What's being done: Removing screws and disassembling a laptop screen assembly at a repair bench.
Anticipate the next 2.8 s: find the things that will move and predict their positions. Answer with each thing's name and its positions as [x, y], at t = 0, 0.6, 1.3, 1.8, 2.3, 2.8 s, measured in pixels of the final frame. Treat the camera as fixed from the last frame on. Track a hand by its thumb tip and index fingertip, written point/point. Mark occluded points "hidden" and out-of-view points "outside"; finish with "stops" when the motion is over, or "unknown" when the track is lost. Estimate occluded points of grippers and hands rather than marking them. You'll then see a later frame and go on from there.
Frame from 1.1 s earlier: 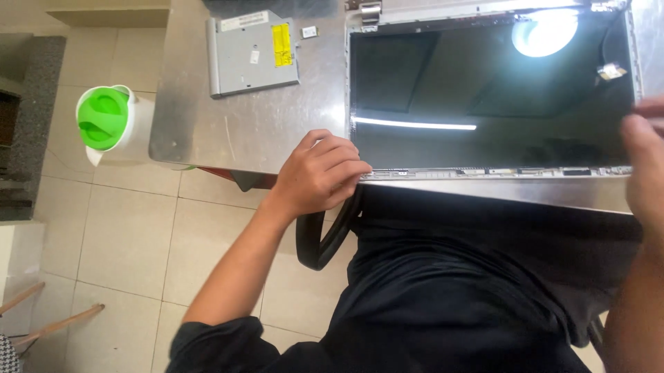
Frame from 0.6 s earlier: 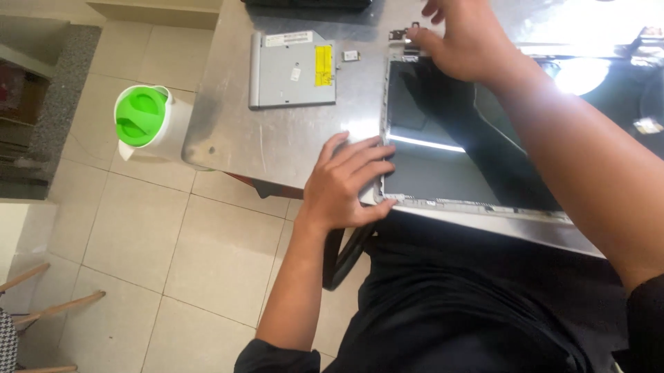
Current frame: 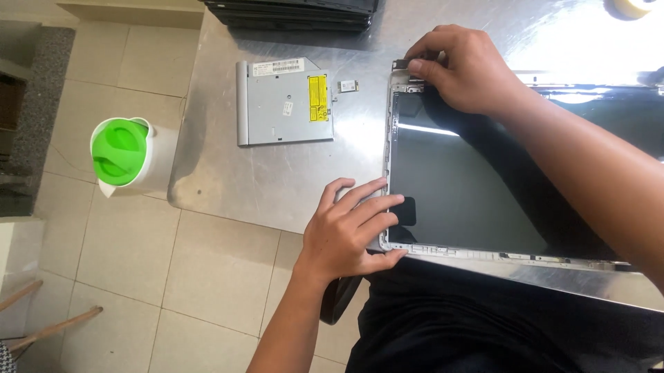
metal laptop screen hinge: [406, 68] [406, 70] [412, 80] [407, 78] [411, 77] [439, 70]
left hand: [407, 246]/[392, 221] [414, 255]/[389, 223] [415, 250]/[395, 219] [388, 230]/[396, 218] [397, 231]/[398, 211] [407, 220]/[413, 201]
right hand: [412, 63]/[410, 60] [455, 78]/[401, 72] [428, 72]/[392, 71] [404, 62]/[399, 60] [406, 65]/[386, 44] outside

